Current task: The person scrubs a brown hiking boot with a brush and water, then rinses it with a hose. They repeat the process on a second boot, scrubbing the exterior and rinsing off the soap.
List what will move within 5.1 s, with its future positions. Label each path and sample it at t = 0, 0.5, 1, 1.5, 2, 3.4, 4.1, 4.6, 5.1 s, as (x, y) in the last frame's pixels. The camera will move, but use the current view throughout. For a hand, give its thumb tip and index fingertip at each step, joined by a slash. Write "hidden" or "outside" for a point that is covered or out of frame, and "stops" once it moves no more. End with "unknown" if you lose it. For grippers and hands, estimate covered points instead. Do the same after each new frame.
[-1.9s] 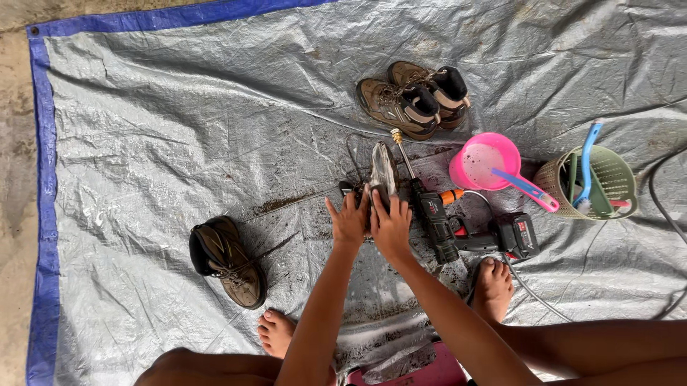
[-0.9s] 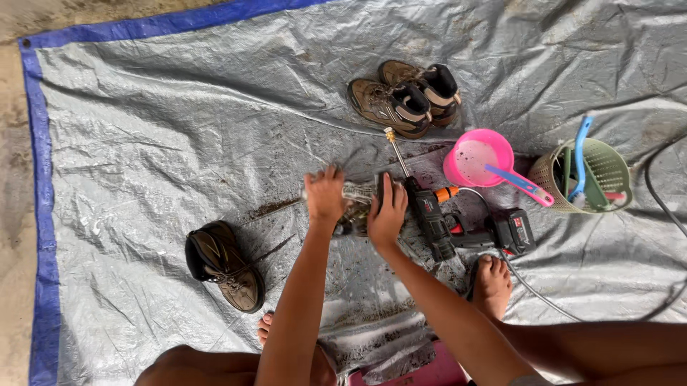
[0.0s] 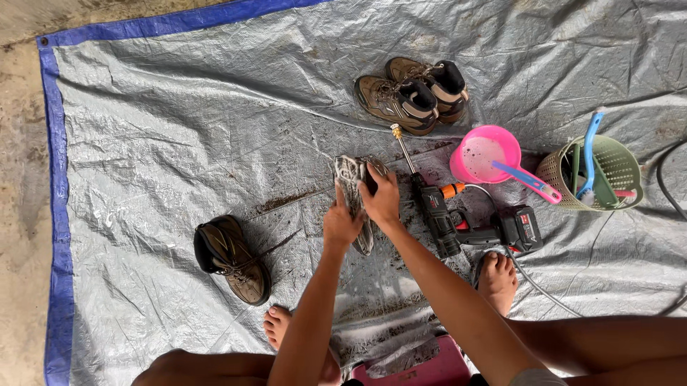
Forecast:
black scrub brush: (370, 178) (366, 172) (364, 190) (367, 188) (358, 159) (373, 174) (375, 172) (377, 159) (386, 172)
left hand: (362, 211)/(337, 184) (373, 240)/(351, 184) (368, 244)/(351, 185) (369, 241)/(350, 178) (362, 240)/(346, 187) (376, 251)/(349, 183) (375, 250)/(351, 177) (378, 248)/(355, 171) (373, 248)/(357, 175)
right hand: (365, 180)/(373, 161) (357, 176)/(363, 153) (359, 197)/(361, 175) (362, 193)/(364, 170) (350, 162)/(351, 141) (367, 180)/(370, 159) (368, 175)/(370, 153) (370, 156)/(374, 139) (380, 175)/(381, 154)

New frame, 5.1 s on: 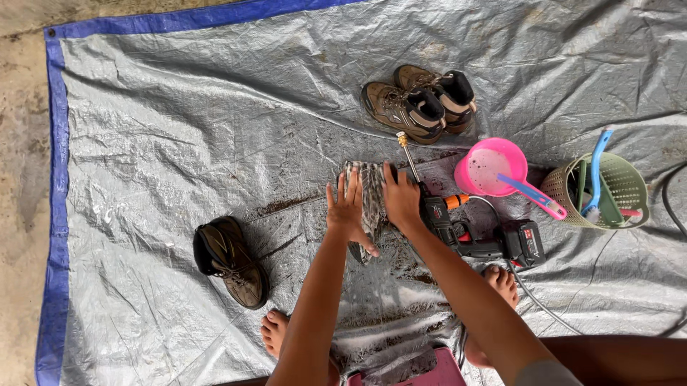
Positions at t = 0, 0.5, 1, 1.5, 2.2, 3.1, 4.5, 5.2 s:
black scrub brush: (390, 179) (396, 202) (389, 197) (382, 187) (382, 205) (379, 179) (379, 166) (379, 173)
left hand: (375, 255)/(360, 181) (375, 252)/(361, 179) (374, 252)/(362, 179) (374, 253)/(361, 176) (371, 250)/(364, 175) (374, 248)/(365, 175) (370, 248)/(364, 173) (377, 241)/(353, 198)
right hand: (383, 182)/(385, 160) (390, 207)/(395, 185) (380, 201)/(387, 179) (375, 191)/(384, 168) (375, 213)/(378, 189) (373, 182)/(375, 162) (372, 166)/(377, 148) (367, 178)/(371, 159)

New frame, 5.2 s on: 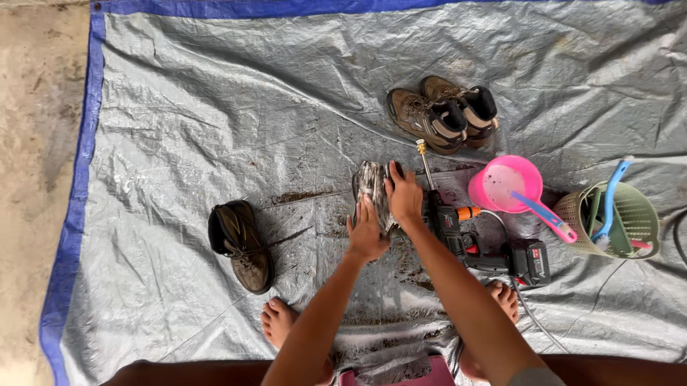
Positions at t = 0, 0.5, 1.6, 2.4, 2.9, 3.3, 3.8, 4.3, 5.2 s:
black scrub brush: (396, 176) (393, 179) (414, 201) (409, 200) (403, 202) (384, 181) (387, 179) (395, 193) (392, 170)
left hand: (387, 241)/(369, 197) (351, 229)/(360, 183) (348, 230)/(365, 183) (347, 229)/(364, 184) (347, 229)/(365, 182) (346, 229)/(363, 183) (348, 227)/(366, 182) (349, 222)/(371, 180) (348, 203)/(358, 177)
right hand: (384, 179)/(390, 161) (387, 186)/(387, 163) (410, 204)/(406, 180) (408, 206)/(399, 182) (405, 208)/(392, 185) (388, 190)/(371, 171) (382, 187)/(377, 169) (390, 201)/(386, 182) (387, 176)/(389, 155)

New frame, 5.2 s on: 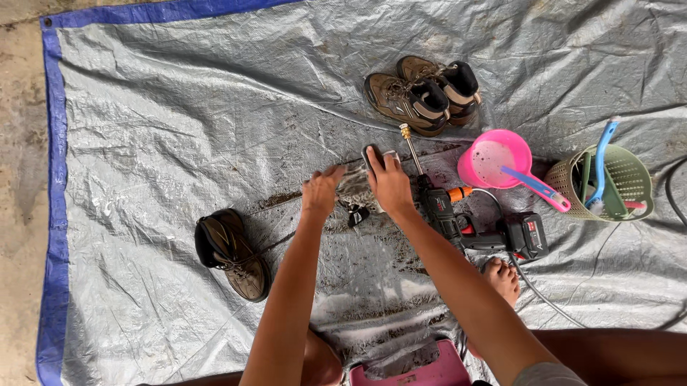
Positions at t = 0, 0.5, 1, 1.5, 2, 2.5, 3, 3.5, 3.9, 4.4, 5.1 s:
black scrub brush: (374, 161) (378, 176) (368, 214) (373, 196) (349, 175) (342, 163) (353, 186) (362, 206) (369, 152) (389, 160) (386, 147)
left hand: (334, 199)/(342, 171) (332, 197)/(329, 171) (334, 195)/(327, 173) (335, 194)/(329, 170) (332, 194)/(331, 170) (324, 191)/(329, 169) (324, 192)/(328, 168) (323, 191)/(328, 170) (326, 192)/(330, 169) (340, 184)/(328, 170) (342, 184)/(330, 169)
right hand: (370, 168)/(369, 146) (370, 187)/(373, 164) (361, 223)/(360, 203) (366, 205)/(365, 184) (346, 183)/(341, 163) (339, 175)/(336, 154) (349, 195)/(348, 174) (361, 214)/(353, 195) (367, 161)/(362, 139) (385, 169)/(385, 146) (383, 155)/(379, 130)

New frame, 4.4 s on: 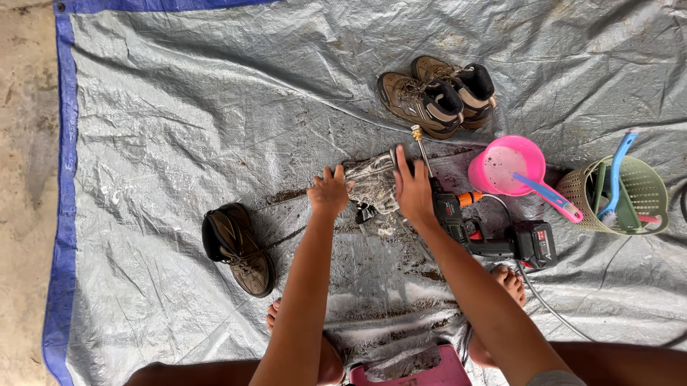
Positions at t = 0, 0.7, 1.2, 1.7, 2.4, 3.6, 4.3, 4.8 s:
black scrub brush: (401, 162) (400, 148) (408, 177) (412, 189) (408, 195) (385, 167) (382, 171) (377, 156)
right hand: (397, 171)/(398, 148) (395, 156)/(393, 131) (402, 185)/(403, 160) (406, 196)/(408, 173) (405, 203)/(404, 180) (382, 173)/(376, 154) (379, 179)/(373, 159) (375, 164)/(367, 145)

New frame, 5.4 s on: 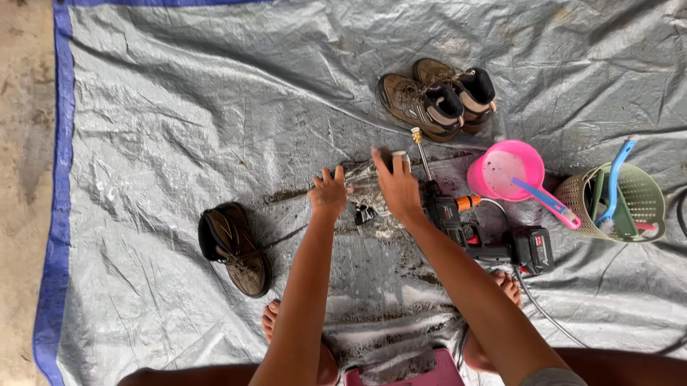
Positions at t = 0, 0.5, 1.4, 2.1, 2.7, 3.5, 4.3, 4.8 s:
black scrub brush: (383, 163) (385, 216) (382, 160) (375, 159) (372, 159) (374, 180) (397, 210) (386, 188)
right hand: (382, 170)/(375, 150) (384, 225)/(376, 207) (376, 165)/(376, 147) (368, 164)/(365, 147) (363, 164)/(362, 145) (368, 185)/(367, 166) (390, 215)/(387, 198) (378, 192)/(376, 173)

